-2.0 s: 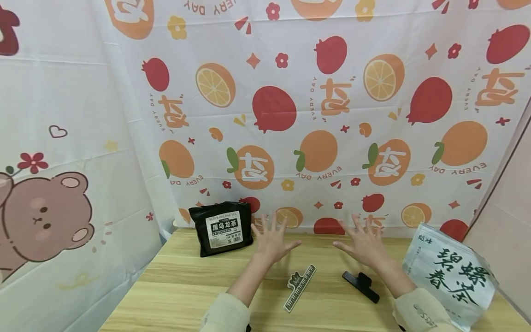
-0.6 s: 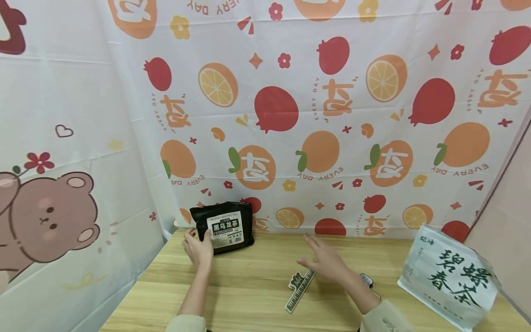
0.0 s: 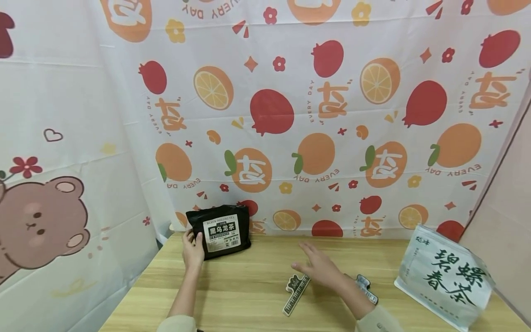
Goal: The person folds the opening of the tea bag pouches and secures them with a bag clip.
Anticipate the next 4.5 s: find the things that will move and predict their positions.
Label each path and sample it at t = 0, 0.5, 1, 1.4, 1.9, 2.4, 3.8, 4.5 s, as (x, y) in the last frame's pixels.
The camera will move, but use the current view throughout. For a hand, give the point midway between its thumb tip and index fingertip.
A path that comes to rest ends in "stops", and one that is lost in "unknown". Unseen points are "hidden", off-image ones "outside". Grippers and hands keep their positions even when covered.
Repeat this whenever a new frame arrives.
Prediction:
black oolong tea pouch: (220, 231) (219, 232) (222, 235) (225, 239) (226, 241) (229, 242) (236, 249) (237, 252)
left hand: (178, 232) (176, 231) (178, 234) (179, 237) (181, 239) (182, 238) (188, 241) (189, 242)
right hand: (282, 254) (272, 255) (267, 256) (259, 248) (242, 245) (243, 247) (251, 251) (253, 255)

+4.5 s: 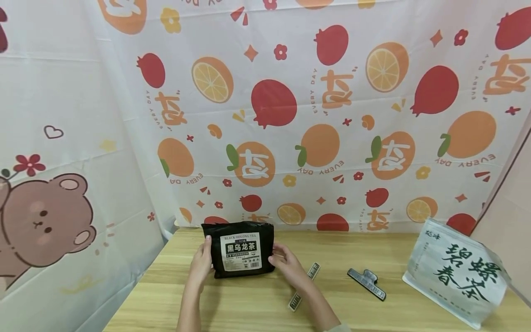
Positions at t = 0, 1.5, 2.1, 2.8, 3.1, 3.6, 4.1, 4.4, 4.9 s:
black oolong tea pouch: (240, 249) (243, 256) (247, 257) (249, 261) stops
left hand: (191, 240) (194, 241) (201, 244) (201, 248) (200, 247) (201, 241) (203, 226) (230, 226) (253, 236)
right hand: (257, 251) (260, 257) (263, 258) (267, 262) (267, 261) (267, 258) (276, 247) (280, 240) (270, 242)

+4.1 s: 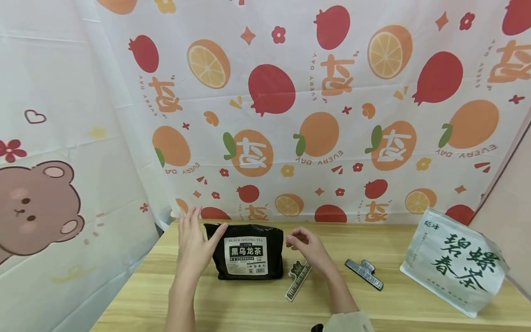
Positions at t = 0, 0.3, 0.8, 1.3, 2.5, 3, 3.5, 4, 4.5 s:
left hand: (198, 216) (226, 216) (249, 226) (253, 229) (251, 236) (250, 234) (249, 237) (242, 236) (241, 234)
right hand: (273, 238) (277, 231) (267, 233) (260, 238) (262, 242) (258, 237) (251, 240) stops

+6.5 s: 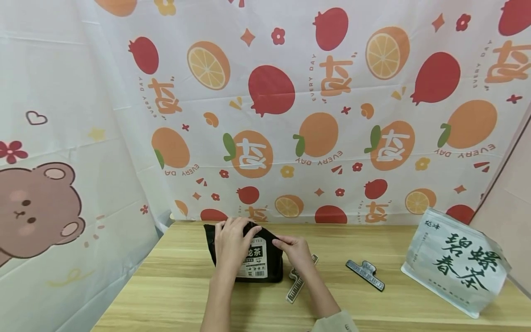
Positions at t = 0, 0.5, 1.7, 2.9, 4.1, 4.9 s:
right hand: (257, 240) (257, 237) (253, 231) (253, 232) (257, 236) (274, 249)

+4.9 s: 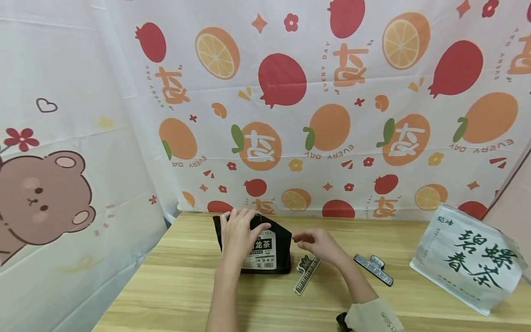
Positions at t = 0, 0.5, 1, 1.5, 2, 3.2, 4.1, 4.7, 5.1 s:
white-edged bag clip: (307, 271) (307, 271) (305, 271) (305, 272) (305, 272) (302, 263) (303, 245) (303, 236) (303, 227)
right hand: (282, 243) (286, 262) (289, 267) (289, 269) (293, 266) (296, 259) (297, 244) (297, 234) (299, 225)

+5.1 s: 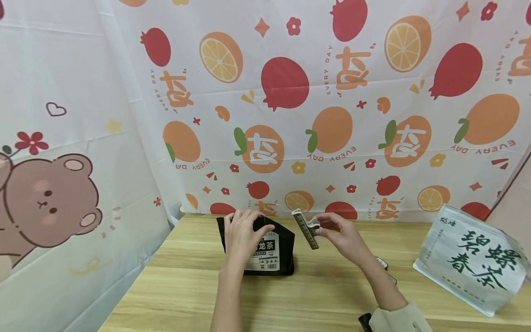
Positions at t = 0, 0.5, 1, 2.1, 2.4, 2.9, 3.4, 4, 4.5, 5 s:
white-edged bag clip: (307, 229) (307, 219) (307, 212) (293, 214) (286, 215) (283, 216) (279, 218) (277, 218) (275, 221) (271, 221)
left hand: (255, 222) (254, 222) (255, 223) (256, 224) (256, 221) (256, 223) (226, 213) (224, 216) stops
right hand: (302, 227) (302, 219) (302, 213) (288, 211) (284, 212) (278, 213) (275, 216) (272, 215) (269, 218) (265, 218)

